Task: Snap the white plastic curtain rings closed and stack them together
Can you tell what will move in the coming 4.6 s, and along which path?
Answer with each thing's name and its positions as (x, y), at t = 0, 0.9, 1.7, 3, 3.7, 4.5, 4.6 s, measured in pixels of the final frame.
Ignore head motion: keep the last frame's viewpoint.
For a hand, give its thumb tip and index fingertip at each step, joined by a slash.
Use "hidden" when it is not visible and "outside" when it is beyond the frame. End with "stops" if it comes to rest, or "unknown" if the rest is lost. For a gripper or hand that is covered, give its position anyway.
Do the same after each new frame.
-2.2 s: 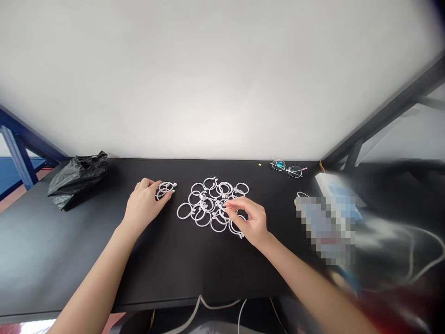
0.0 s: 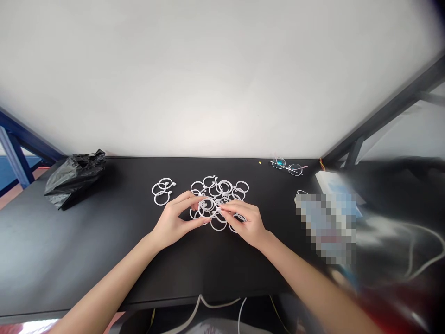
white plastic curtain ring: (207, 208) (206, 208) (204, 205) (168, 192) stops
white plastic curtain ring: (194, 197) (194, 197) (194, 197) (194, 197) (194, 200) (203, 211) (204, 212)
left hand: (208, 218)/(209, 199) (209, 217)/(209, 199) (206, 214)/(204, 196) (175, 196)/(173, 185) (195, 205)/(193, 209) (209, 214)/(210, 217) (210, 217)/(211, 219)

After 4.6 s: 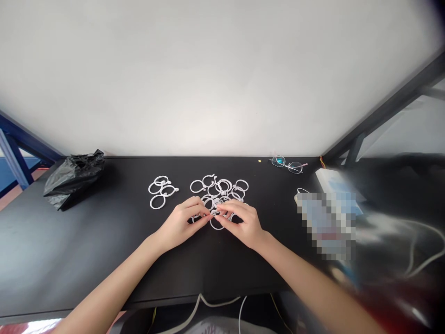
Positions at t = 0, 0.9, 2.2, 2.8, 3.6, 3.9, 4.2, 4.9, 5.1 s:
white plastic curtain ring: (203, 212) (211, 208) (207, 205) (206, 204) (182, 186) (155, 188) stops
left hand: (209, 216)/(211, 218) (212, 218)/(212, 199) (205, 213)/(212, 198) (206, 213)/(212, 200) (182, 193)/(182, 180) (164, 191)/(160, 182) (162, 196)/(158, 187) (191, 197)/(197, 188) (193, 198)/(198, 191)
right hand: (219, 216)/(215, 209) (224, 209)/(221, 209) (225, 210)/(219, 210) (225, 209)/(218, 212) (223, 212)/(219, 206) stops

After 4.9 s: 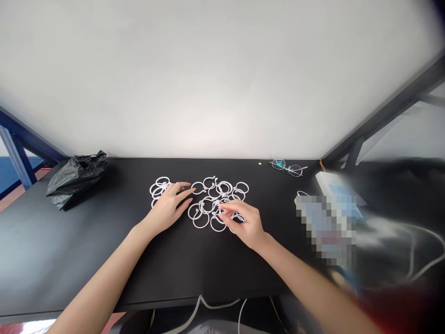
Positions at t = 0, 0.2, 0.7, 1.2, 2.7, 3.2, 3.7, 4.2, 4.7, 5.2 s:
white plastic curtain ring: (197, 188) (197, 188) (197, 194) (205, 209) (207, 208) (207, 208) (208, 208) (203, 202) (160, 185) (161, 185)
left hand: (191, 199)/(197, 190) (194, 199)/(199, 193) (195, 199)/(196, 201) (210, 213)/(211, 217) (210, 217)/(209, 203) (209, 216)/(209, 206) (210, 216)/(209, 204) (204, 208)/(204, 195) (166, 187)/(158, 180) (165, 187)/(157, 181)

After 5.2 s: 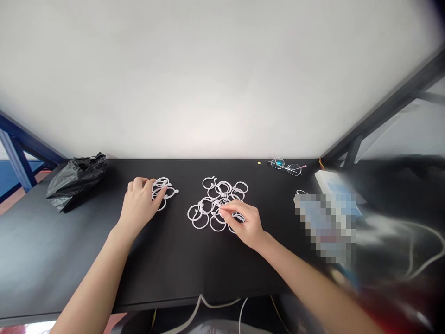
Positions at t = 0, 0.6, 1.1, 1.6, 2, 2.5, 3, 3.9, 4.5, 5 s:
white plastic curtain ring: (194, 212) (194, 212) (196, 217) (208, 228) (209, 229) (208, 229) (206, 226) (208, 210) (205, 213) (205, 213)
left hand: (164, 188)/(156, 182) (199, 213)/(196, 203) (196, 209)/(195, 212) (209, 218)/(210, 221) (210, 220)/(212, 223) (209, 220)/(212, 224) (208, 219)/(211, 221) (209, 217)/(212, 205) stops
right hand: (224, 212)/(220, 214) (224, 210)/(220, 213) (225, 210)/(220, 214) (216, 225)/(212, 214) (216, 221)/(212, 218) (215, 222)/(212, 221) (215, 222)/(211, 221) (222, 214)/(219, 211) (221, 216)/(218, 215) (221, 213)/(218, 211)

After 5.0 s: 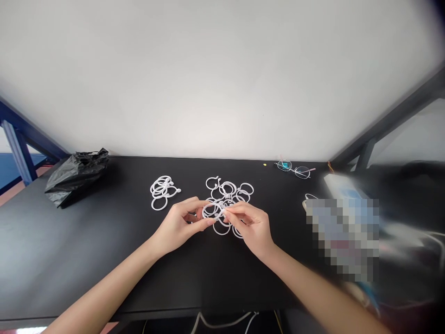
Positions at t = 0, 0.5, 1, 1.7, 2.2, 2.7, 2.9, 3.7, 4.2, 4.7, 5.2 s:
white plastic curtain ring: (211, 212) (160, 187) (161, 186) (164, 185) (164, 185) (164, 185) (164, 185) (164, 185) (164, 185) (164, 185) hidden
white plastic curtain ring: (201, 222) (201, 222) (201, 222) (201, 218) (212, 214) (212, 214) (212, 214) (210, 214) (210, 214) (210, 214) (158, 184)
left hand: (214, 219)/(217, 207) (168, 190)/(159, 183) (184, 190)/(183, 182) (204, 224)/(199, 228) (207, 205)/(206, 217) (216, 225)/(218, 200) (216, 224)/(217, 201) (213, 225)/(214, 203) (214, 225)/(215, 203) (214, 223)/(216, 204) (167, 186)/(162, 179)
right hand: (227, 213)/(223, 212) (236, 205)/(233, 198) (236, 204)/(232, 201) (234, 206)/(229, 206) (225, 218)/(223, 204) (225, 216)/(223, 213) (225, 216)/(222, 213) (228, 218)/(223, 221) (229, 217)/(224, 216) (229, 216)/(225, 218) (234, 206)/(233, 210)

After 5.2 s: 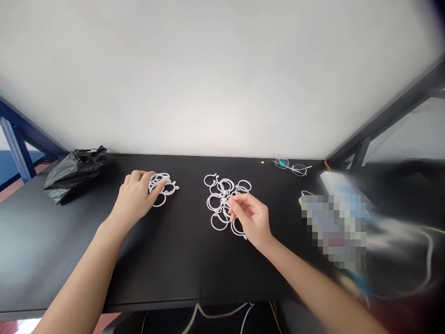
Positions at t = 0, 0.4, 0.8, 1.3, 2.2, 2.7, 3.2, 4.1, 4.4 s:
white plastic curtain ring: (214, 202) (214, 202) (214, 202) (215, 205) (212, 212) (208, 207) (207, 208) (199, 200) (157, 181)
left hand: (165, 183)/(160, 176) (169, 188)/(161, 181) (197, 199)/(199, 187) (208, 209)/(212, 210) (214, 220)/(217, 206) (211, 216)/(213, 199) (209, 218)/(212, 198) (203, 207)/(200, 194) (168, 183)/(162, 174)
right hand: (231, 202)/(230, 206) (235, 199)/(229, 207) (251, 189)/(245, 216) (244, 192)/(236, 212) (221, 212)/(216, 207) (223, 211)/(220, 208) (225, 212)/(219, 212) (222, 216)/(222, 200) (222, 219)/(219, 210)

